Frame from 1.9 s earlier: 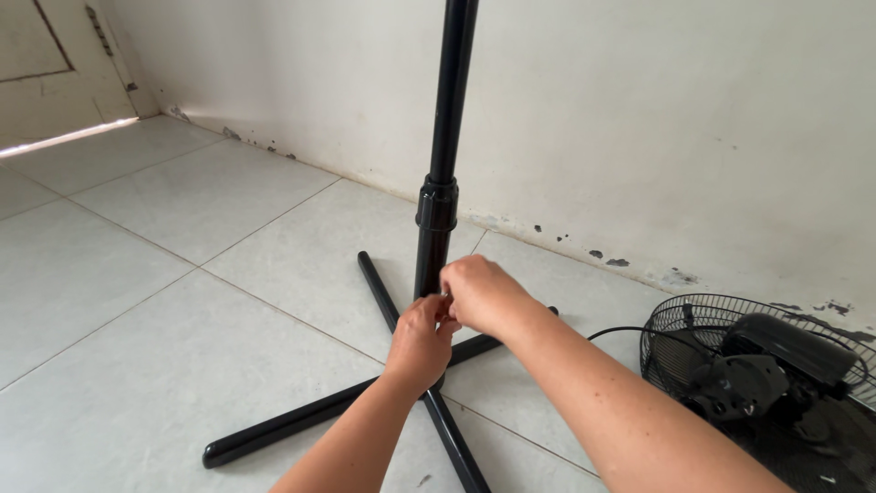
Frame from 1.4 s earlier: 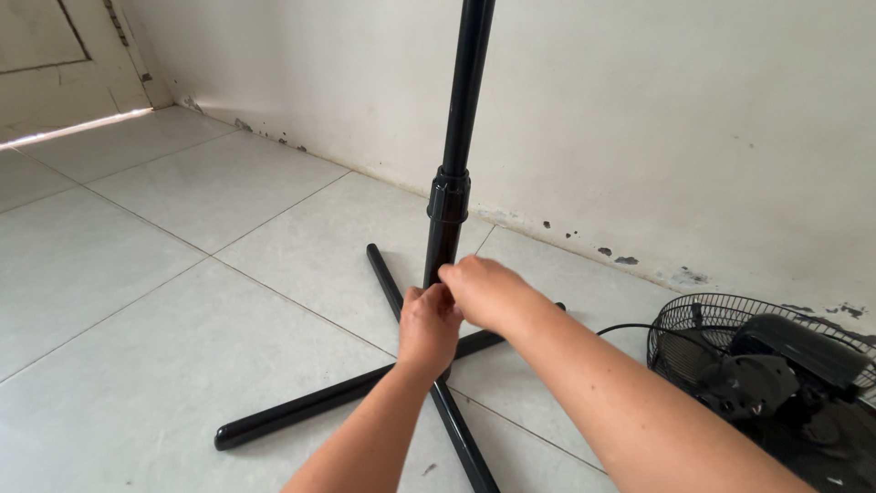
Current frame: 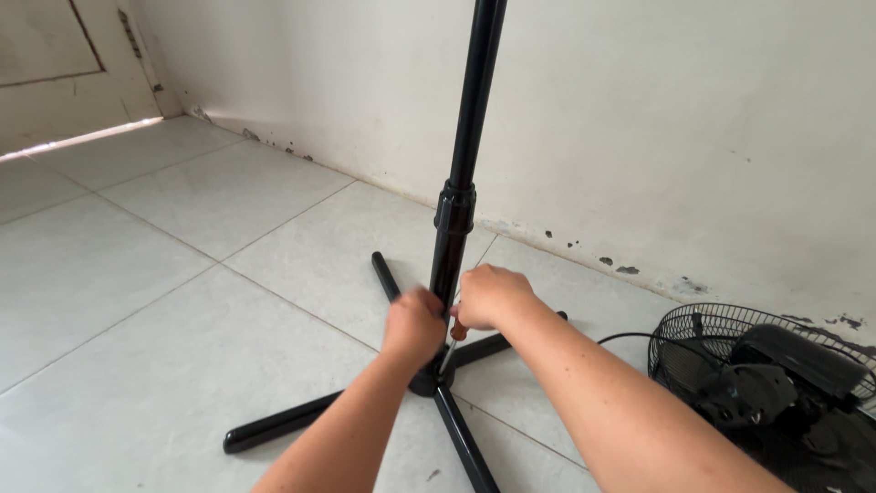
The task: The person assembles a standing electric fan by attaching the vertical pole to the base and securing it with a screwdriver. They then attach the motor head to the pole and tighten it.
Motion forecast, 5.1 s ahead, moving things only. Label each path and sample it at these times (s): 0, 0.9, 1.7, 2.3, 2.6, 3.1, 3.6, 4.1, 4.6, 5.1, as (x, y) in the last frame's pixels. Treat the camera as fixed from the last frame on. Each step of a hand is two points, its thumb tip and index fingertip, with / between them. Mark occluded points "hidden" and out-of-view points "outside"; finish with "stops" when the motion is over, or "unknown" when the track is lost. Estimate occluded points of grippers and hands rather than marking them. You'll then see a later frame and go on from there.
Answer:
black fan stand with cross base: (456, 208) (454, 221) (453, 217) (452, 210) (455, 217) (460, 221) (433, 214) (435, 221) stops
orange-handled screwdriver: (456, 333) (453, 346) (469, 342) (450, 339) (446, 347) (447, 361) (471, 327) (462, 344) (454, 343) (448, 338)
left hand: (446, 321)/(436, 302) (464, 251)/(454, 246) (465, 258)/(444, 240) (465, 257)/(447, 241) (470, 262)/(456, 246) (476, 253)/(466, 248) (446, 245)/(434, 227) (446, 273)/(445, 257) stops
right hand: (453, 324)/(472, 315) (454, 328)/(460, 336) (467, 326)/(485, 326) (457, 329)/(459, 331) (455, 346)/(457, 335) (441, 308)/(450, 314) (478, 312)/(495, 314) (465, 330)/(481, 328) (458, 334)/(467, 324) (463, 335)/(457, 324)

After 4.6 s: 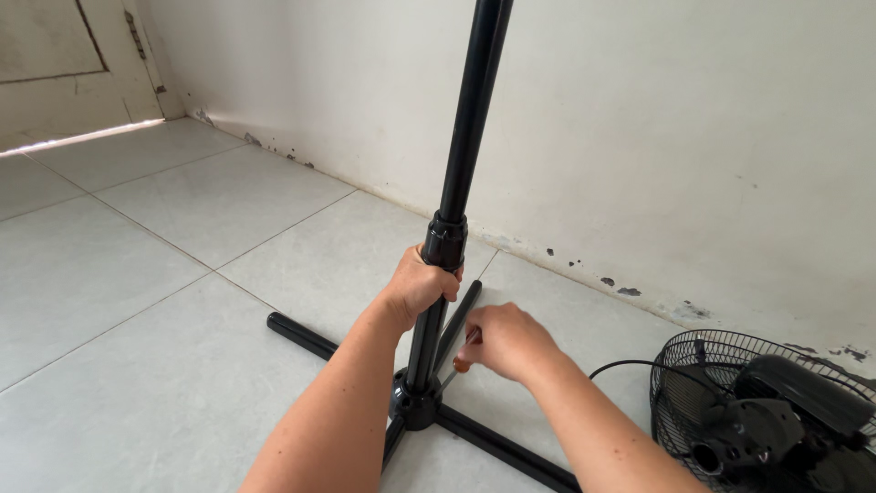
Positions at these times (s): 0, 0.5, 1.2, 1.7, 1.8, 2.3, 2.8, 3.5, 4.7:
orange-handled screwdriver: (461, 364) (455, 357) (467, 358) (455, 361) (454, 361) (455, 363) (455, 362) (456, 359) (490, 353)
left hand: (454, 293)/(454, 274) (454, 294)/(454, 276) (453, 292)/(455, 276) (453, 293)/(455, 275) (454, 291)/(456, 274) (453, 296)/(455, 279) (453, 294)/(455, 278) (454, 296)/(454, 279) (451, 294)/(471, 264)
right hand: (466, 355)/(475, 344) (471, 355)/(465, 343) (478, 349)/(492, 346) (456, 358)/(463, 360) (462, 360)/(462, 338) (468, 365)/(468, 350) (434, 363)/(441, 357) (463, 349)/(471, 353) (492, 340)/(518, 344)

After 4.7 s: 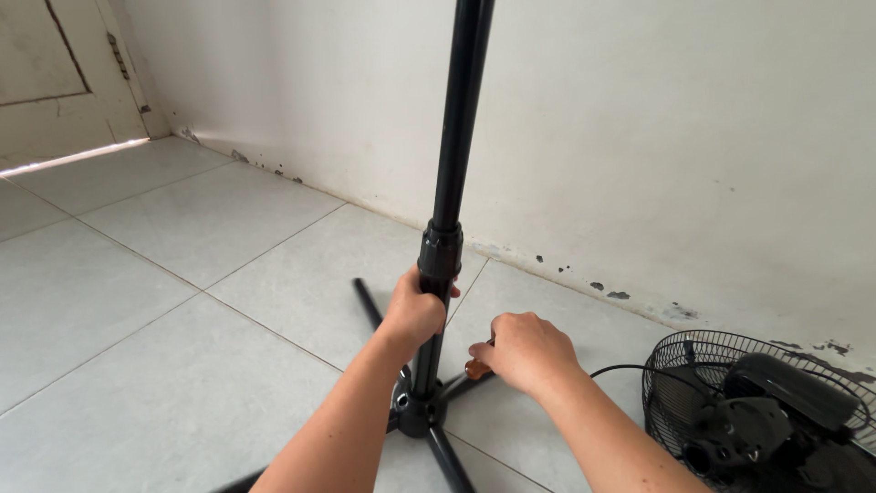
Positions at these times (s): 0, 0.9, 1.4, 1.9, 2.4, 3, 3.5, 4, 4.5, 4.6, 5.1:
black fan stand with cross base: (441, 252) (448, 260) (448, 262) (450, 266) (454, 267) (446, 255) (457, 266) stops
orange-handled screwdriver: (475, 368) (453, 390) (444, 395) (450, 401) (471, 380) (494, 357) (536, 360) (496, 441) (470, 387) stops
left hand: (434, 310)/(454, 278) (440, 321)/(460, 292) (442, 310)/(459, 292) (444, 316)/(461, 296) (446, 318)/(463, 301) (459, 293)/(428, 248) (523, 293)/(525, 275) (491, 304)/(490, 285) (495, 307)/(480, 280) (493, 309)/(479, 281) (549, 270)/(533, 251)
right hand: (476, 355)/(502, 358) (457, 393)/(471, 380) (454, 395)/(465, 381) (457, 404)/(458, 361) (461, 385)/(457, 380) (504, 344)/(521, 361) (545, 381)/(541, 386) (507, 472)/(503, 439) (506, 475)/(507, 444) (502, 447)/(503, 422) (619, 294)/(610, 277)

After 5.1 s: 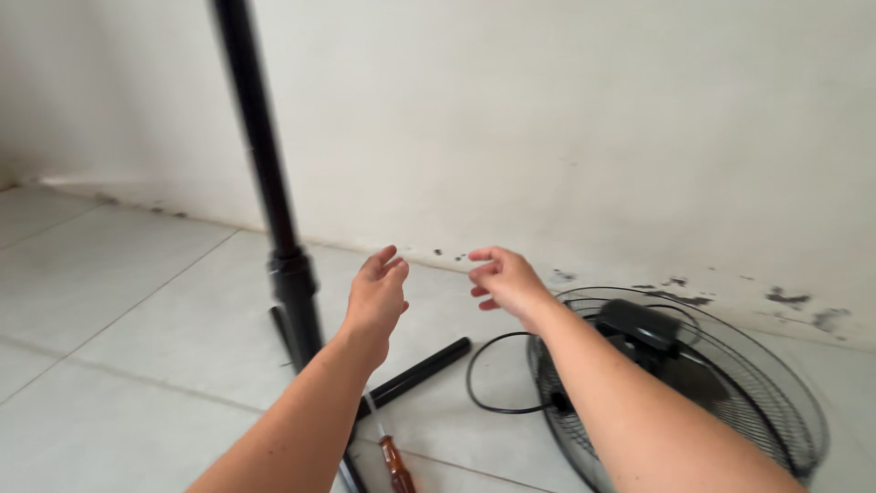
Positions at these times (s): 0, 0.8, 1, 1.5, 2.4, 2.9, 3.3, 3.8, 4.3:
black fan stand with cross base: (292, 275) (292, 275) (292, 275) (292, 275) (292, 275) (292, 275) (292, 275) (292, 275) (270, 161)
black fan motor head with cord: (630, 349) (630, 349) (618, 344) (627, 349) (660, 243) outside hidden hidden hidden
left hand: (400, 265)/(391, 249) (567, 281)/(561, 282) (573, 287)/(565, 289) (577, 358)/(562, 348) (590, 282)/(567, 240) (499, 54)/outside outside outside (226, 71)/(252, 53)
right hand: (475, 274)/(470, 259) (622, 321)/(625, 323) (617, 332)/(620, 340) (599, 342)/(585, 366) (600, 242)/(583, 254) outside outside outside outside

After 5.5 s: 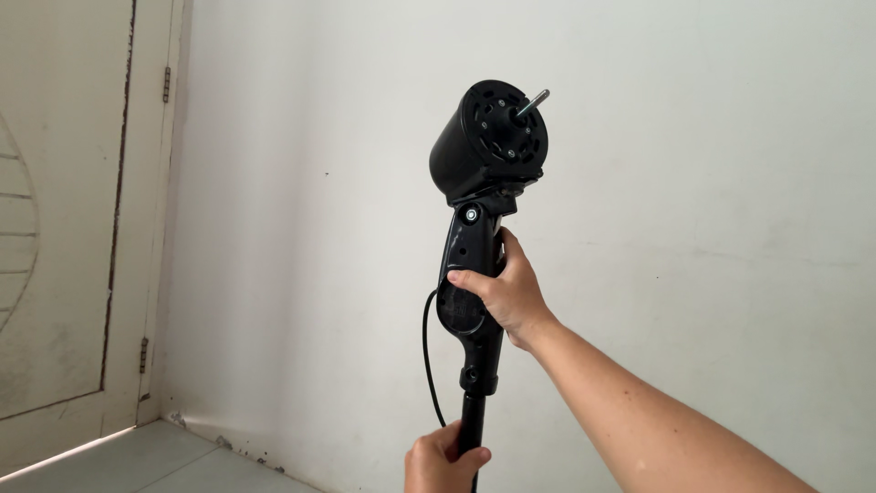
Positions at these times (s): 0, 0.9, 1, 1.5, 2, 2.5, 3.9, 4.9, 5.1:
black fan stand with cross base: (468, 466) (468, 488) (469, 484) (477, 460) (470, 421) outside (447, 412) (440, 411) (436, 429)
black fan motor head with cord: (478, 223) (484, 232) (486, 231) (499, 227) (495, 235) (500, 251) (476, 225) stops
left hand: (484, 454)/(469, 430) (488, 429)/(481, 425) (485, 421)/(485, 410) (492, 436)/(481, 415) (487, 406)/(485, 435) (461, 411)/(449, 426) (475, 417)/(462, 427) (467, 440)/(445, 437) (460, 418)/(451, 442)
right hand: (453, 276)/(475, 239) (457, 279)/(479, 247) (459, 277)/(480, 246) (472, 269)/(489, 244) (468, 278)/(485, 252) (471, 287)/(488, 267) (449, 278)/(469, 241) (449, 264)/(466, 241) (447, 266)/(467, 240)

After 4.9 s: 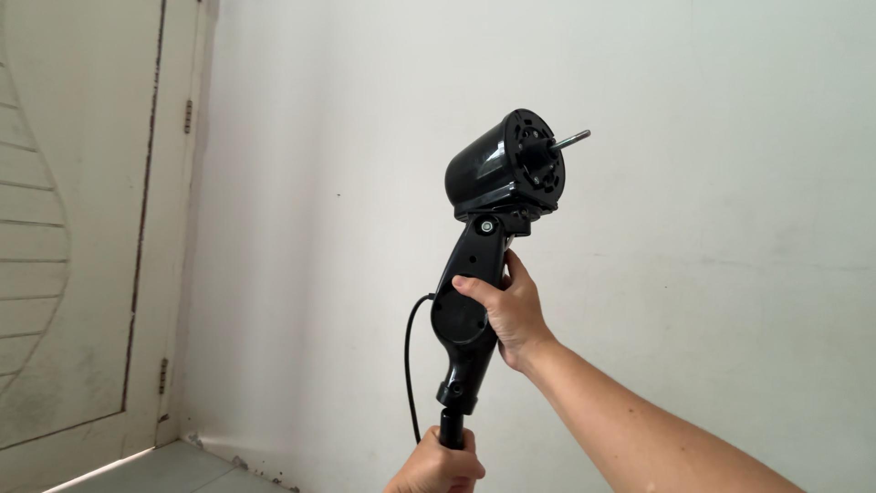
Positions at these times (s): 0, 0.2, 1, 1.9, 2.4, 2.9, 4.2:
black fan stand with cross base: (450, 431) (446, 450) (446, 452) (447, 455) (455, 455) (450, 477) outside
black fan motor head with cord: (487, 238) (489, 240) (491, 237) (472, 243) (446, 248) (432, 271) (433, 275)
left hand: (479, 464)/(456, 460) (472, 439)/(463, 465) (478, 465)/(457, 483) (479, 481)/(444, 483) (486, 474)/(450, 479) (484, 465)/(448, 467) (482, 451)/(449, 463)
right hand: (458, 281)/(476, 256) (456, 284)/(476, 256) (460, 281)/(478, 255) (443, 296)/(463, 259) (430, 311)/(443, 265) (418, 335)/(435, 280) (422, 341)/(439, 284)

